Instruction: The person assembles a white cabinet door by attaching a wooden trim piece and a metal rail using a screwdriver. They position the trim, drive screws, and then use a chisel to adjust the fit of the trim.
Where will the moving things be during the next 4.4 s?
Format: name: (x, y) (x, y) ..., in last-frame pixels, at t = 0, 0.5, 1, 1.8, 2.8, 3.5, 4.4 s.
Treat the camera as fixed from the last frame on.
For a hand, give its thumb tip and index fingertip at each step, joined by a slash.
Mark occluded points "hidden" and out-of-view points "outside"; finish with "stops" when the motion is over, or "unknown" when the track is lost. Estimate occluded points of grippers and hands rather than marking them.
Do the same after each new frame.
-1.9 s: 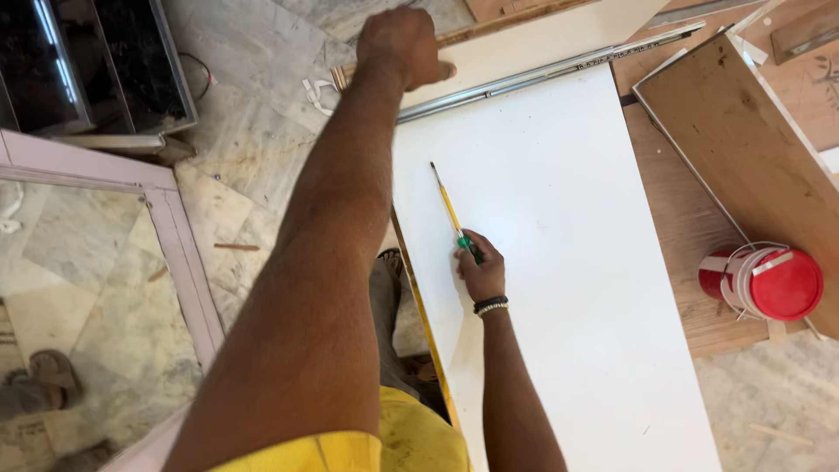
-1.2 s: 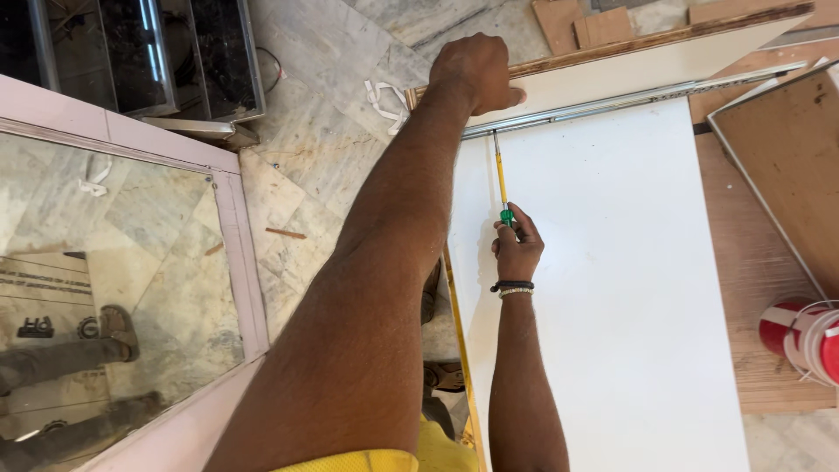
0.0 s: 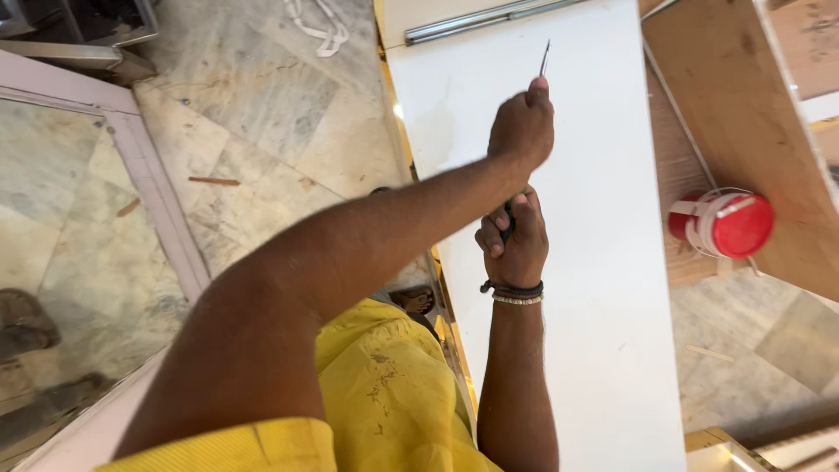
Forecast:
green-handled screwdriver with yellow shaft: (514, 184) (546, 292) (469, 300) (482, 298) (465, 249) (479, 124) (470, 109)
left hand: (538, 86)/(548, 126) (483, 231)/(481, 233) (441, 291)/(448, 283) (448, 287)/(447, 286) (456, 250)/(443, 238) outside outside
right hand: (522, 198)/(506, 192) (548, 298)/(547, 274) (487, 318)/(482, 297) (492, 319)/(492, 295) (475, 265)/(468, 258) (478, 153)/(480, 133) (472, 130)/(473, 113)

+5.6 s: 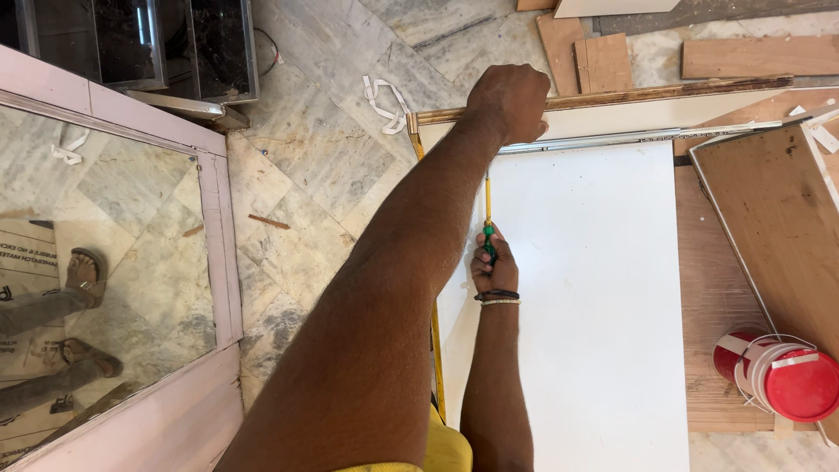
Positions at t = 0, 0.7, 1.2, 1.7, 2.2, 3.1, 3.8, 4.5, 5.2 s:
right hand: (497, 237)/(490, 223) (494, 237)/(495, 222) (500, 237)/(494, 225) (498, 237)/(491, 224) (497, 239)/(489, 225) (498, 234)/(488, 220) (507, 228)/(495, 218) (536, 238)/(504, 222) (512, 235)/(497, 222)

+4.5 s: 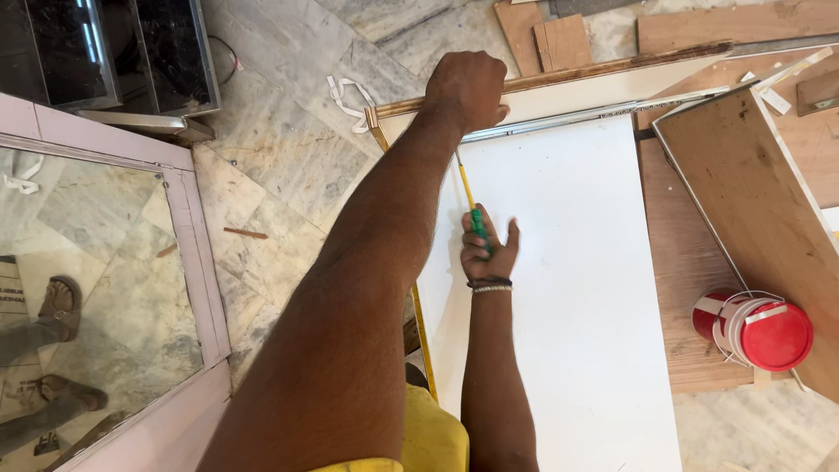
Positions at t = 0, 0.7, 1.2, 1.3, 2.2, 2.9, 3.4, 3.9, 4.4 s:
green-handled screwdriver with yellow shaft: (471, 205) (461, 207) (460, 204) (464, 205) (457, 195) (459, 202) (478, 217) (530, 247) (498, 254)
left hand: (502, 112)/(483, 88) (503, 113)/(484, 92) (501, 114)/(479, 94) (502, 115)/(482, 94) (508, 117)/(493, 92) (504, 114)/(479, 93) (505, 113)/(495, 92) (508, 107)/(502, 111) (498, 137)/(500, 98)
right hand: (509, 221)/(476, 208) (486, 220)/(470, 209) (471, 216)/(460, 207) (503, 226)/(474, 209) (459, 216)/(465, 210) (474, 218)/(467, 210) (477, 235)/(478, 226) (491, 259)/(522, 247) (513, 117)/(549, 123)

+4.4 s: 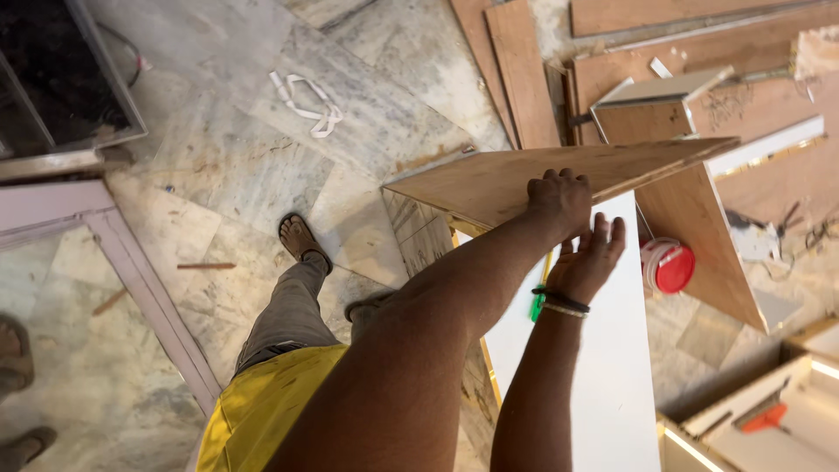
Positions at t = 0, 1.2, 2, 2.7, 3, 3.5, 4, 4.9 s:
left hand: (584, 231)/(572, 187) (566, 210)/(566, 169) (508, 262)/(573, 232) outside/(247, 442) outside outside outside outside
right hand: (608, 224)/(622, 215) (484, 233)/(507, 228) (288, 360)/(303, 356) outside outside outside outside outside

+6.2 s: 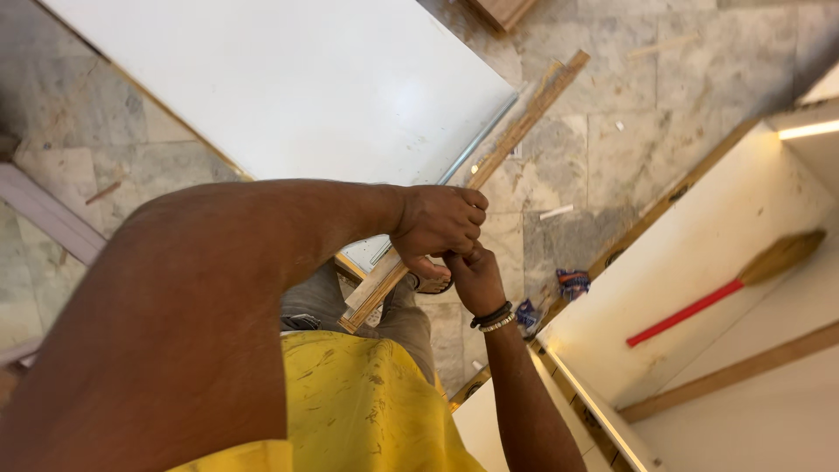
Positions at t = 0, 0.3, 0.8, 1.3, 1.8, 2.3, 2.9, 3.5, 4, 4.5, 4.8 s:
left hand: (441, 274)/(452, 251) (442, 277)/(448, 254) (440, 273)/(450, 263) (446, 270)/(439, 242) (446, 274)/(445, 250) (451, 270)/(455, 246) (505, 296)/(460, 250) (586, 223)/(565, 215) (599, 186)/(577, 180) (665, 183)/(640, 176) (650, 183)/(635, 189)
right hand: (447, 251)/(441, 252) (441, 253)/(437, 254) (465, 262)/(460, 254) (467, 267)/(463, 258) (463, 255)/(465, 243) (462, 248)/(455, 219) (566, 194)/(553, 187) (684, 161)/(664, 155) (764, 152)/(760, 152) (811, 151)/(810, 154) (714, 192)/(715, 197)

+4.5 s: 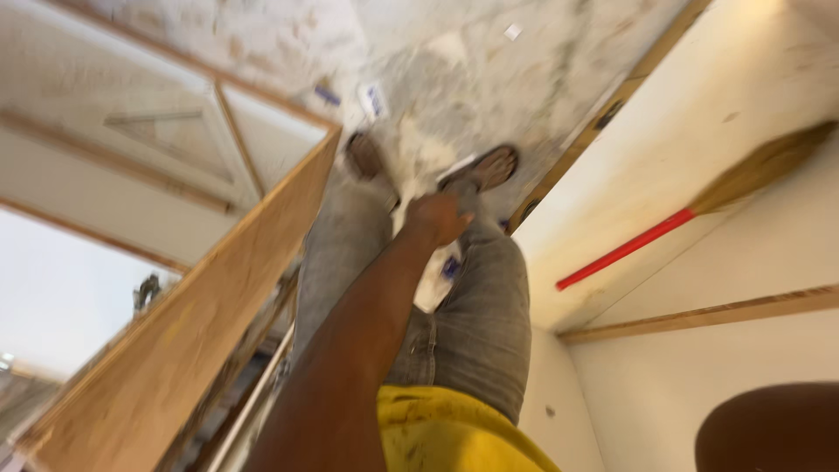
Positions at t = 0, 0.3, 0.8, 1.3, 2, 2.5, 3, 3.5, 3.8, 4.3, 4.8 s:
thin pale wooden strip: hidden hidden hidden hidden outside (287, 196) outside outside outside outside outside
left hand: (473, 214)/(457, 191) (505, 164)/(494, 167) (533, 111)/(530, 129) (539, 135)/(537, 146) outside/(599, 8) (389, 333)/(449, 338) outside outside outside outside outside
right hand: (707, 134)/(715, 130) (642, 122)/(649, 123) (564, 123)/(569, 124) unknown

